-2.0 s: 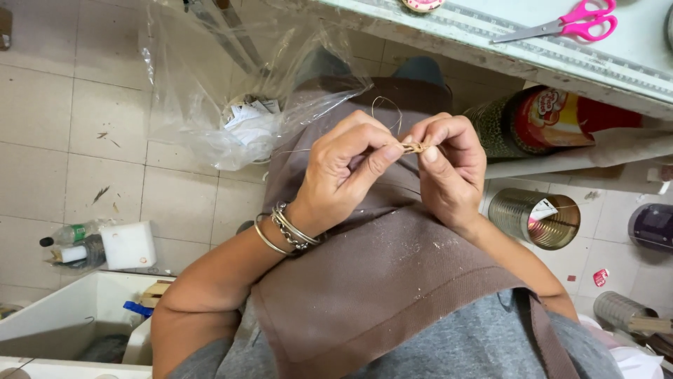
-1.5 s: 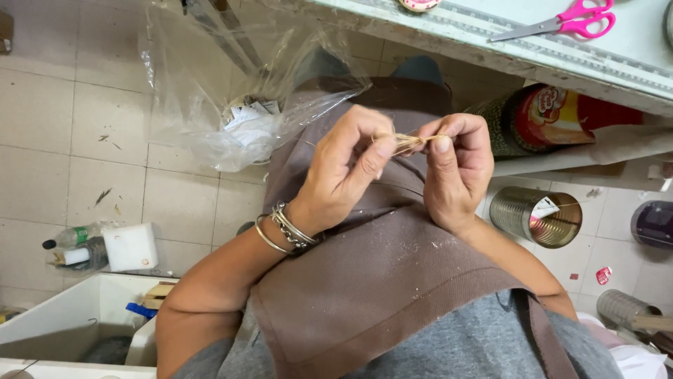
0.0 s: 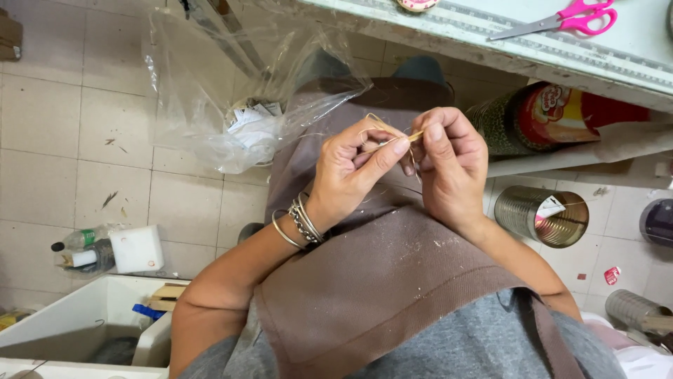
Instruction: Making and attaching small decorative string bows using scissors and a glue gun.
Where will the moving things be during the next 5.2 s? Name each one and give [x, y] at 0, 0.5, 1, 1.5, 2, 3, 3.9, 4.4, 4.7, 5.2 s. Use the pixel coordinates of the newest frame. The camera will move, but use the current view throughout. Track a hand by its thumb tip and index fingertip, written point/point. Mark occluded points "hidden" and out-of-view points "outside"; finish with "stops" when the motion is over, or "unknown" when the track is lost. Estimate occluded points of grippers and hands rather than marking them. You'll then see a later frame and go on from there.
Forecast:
tan string bow: [406, 138] [398, 129] [397, 126] [407, 131] [406, 139] [393, 106] [399, 98] [392, 100] stops
left hand: [409, 143]/[405, 147] [400, 132]/[402, 133] [396, 134]/[395, 131] [400, 135]/[405, 129] [388, 132]/[397, 134] [384, 105]/[384, 116] [396, 100]/[400, 91] [389, 101]/[395, 93] [387, 101]/[395, 95] [396, 100]/[400, 104]
right hand: [434, 126]/[423, 130] [411, 150]/[406, 158] [411, 159]/[405, 160] [415, 132]/[412, 128] [426, 137]/[417, 140] [411, 104]/[402, 109] [408, 110]/[406, 114] [401, 117]/[395, 120] [401, 119]/[394, 120] [410, 99]/[410, 92]

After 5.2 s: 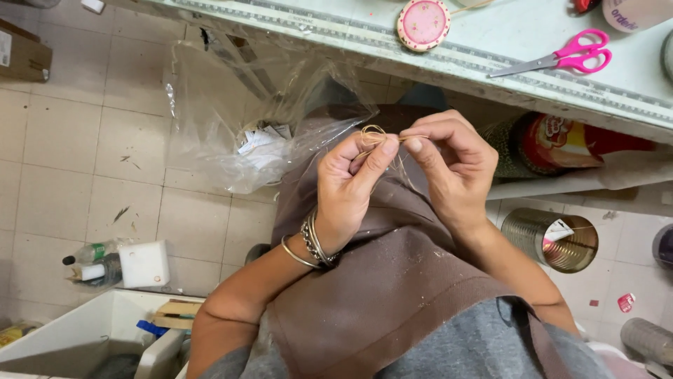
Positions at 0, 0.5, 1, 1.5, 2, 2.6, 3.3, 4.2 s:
tan string bow: [391, 139] [395, 140] [394, 149] [392, 147] [392, 145] [386, 147] [390, 152] [390, 154]
left hand: [394, 140]/[398, 143] [397, 145]/[398, 139] [385, 145]/[393, 145] [382, 147]/[385, 142] [388, 154]/[393, 145] [390, 158]/[386, 136] [393, 156]/[397, 146] [387, 155]/[393, 147]
right hand: [407, 138]/[407, 131] [405, 141]/[404, 132] [402, 143]/[394, 149] [391, 156]/[391, 140] [401, 143]/[398, 142] [401, 144]/[396, 144] [416, 140]/[406, 142] [407, 150]/[408, 149]

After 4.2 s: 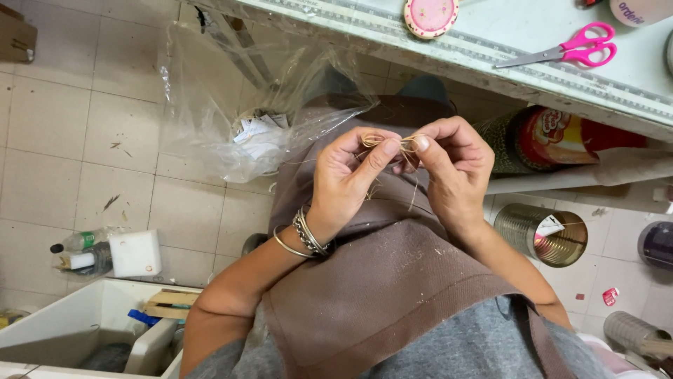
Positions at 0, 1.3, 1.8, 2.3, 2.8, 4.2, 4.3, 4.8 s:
tan string bow: [397, 142] [390, 133] [387, 128] [393, 125] [409, 128] [407, 140] [403, 139] [394, 132]
left hand: [395, 142]/[400, 135] [383, 136]/[388, 127] [379, 131]/[385, 124] [378, 127]/[390, 115] [386, 133]/[399, 149] [401, 146]/[401, 152] [398, 145]/[399, 144] [384, 137]/[386, 137]
right hand: [414, 139]/[415, 138] [419, 160]/[420, 165] [415, 179]/[435, 161] [411, 156]/[414, 156] [383, 156]/[382, 158] [414, 138]/[412, 129] [409, 137]/[407, 133] [408, 142]/[393, 135]

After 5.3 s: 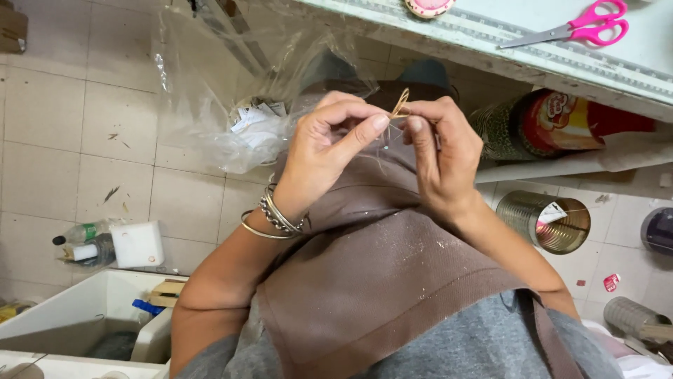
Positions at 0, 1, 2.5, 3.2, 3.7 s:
tan string bow: [393, 112] [387, 111] [384, 128] [385, 129] [377, 125]
left hand: [384, 121]/[386, 115] [374, 116]/[380, 107] [388, 133]/[387, 134] [388, 130]/[388, 127] [376, 128]/[378, 129]
right hand: [416, 117]/[404, 106] [396, 142]/[394, 89] [401, 119]/[399, 113] [408, 117]/[402, 123] [417, 115]/[403, 120]

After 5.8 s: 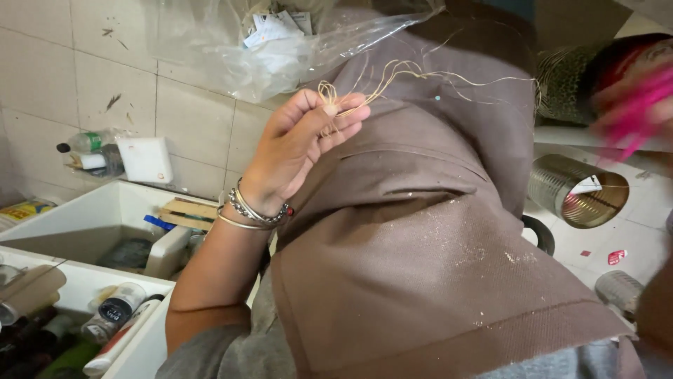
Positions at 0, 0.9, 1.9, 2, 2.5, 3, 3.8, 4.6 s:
tan string bow: [334, 102] [340, 120] [254, 108] [244, 103] [236, 94] [225, 91] [222, 86] [228, 82]
pink-handled scissors: [634, 114] [429, 157] [322, 105] [312, 102] [313, 91] [344, 128] [341, 140] [318, 114]
left hand: [331, 107]/[331, 114] [337, 125]/[337, 137] [252, 109]/[262, 110] [240, 103]/[252, 104] [230, 94]/[241, 96] [218, 89]/[230, 92] [216, 89]/[221, 89] [224, 89]/[232, 88]
right hand: [664, 178]/[624, 144] [448, 186]/[427, 164] [342, 135]/[328, 110] [333, 132]/[320, 107] [332, 121]/[322, 95] [362, 156]/[344, 127] [364, 169]/[340, 140] [339, 146]/[324, 128]

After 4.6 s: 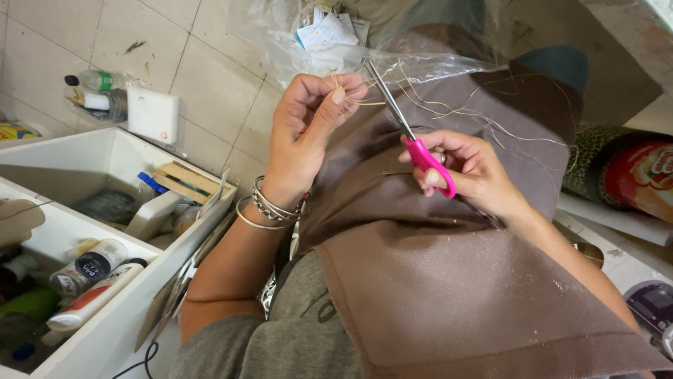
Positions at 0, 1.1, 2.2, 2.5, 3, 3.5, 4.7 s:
tan string bow: [342, 91] [329, 77] [469, 125] [609, 229] [638, 213] [608, 220] outside
pink-handled scissors: [414, 143] [415, 154] outside stops
left hand: [338, 96]/[341, 96] [324, 79]/[328, 84] [454, 132]/[451, 105] [579, 227]/[581, 203] [636, 221]/[628, 205] [628, 222]/[631, 216] outside

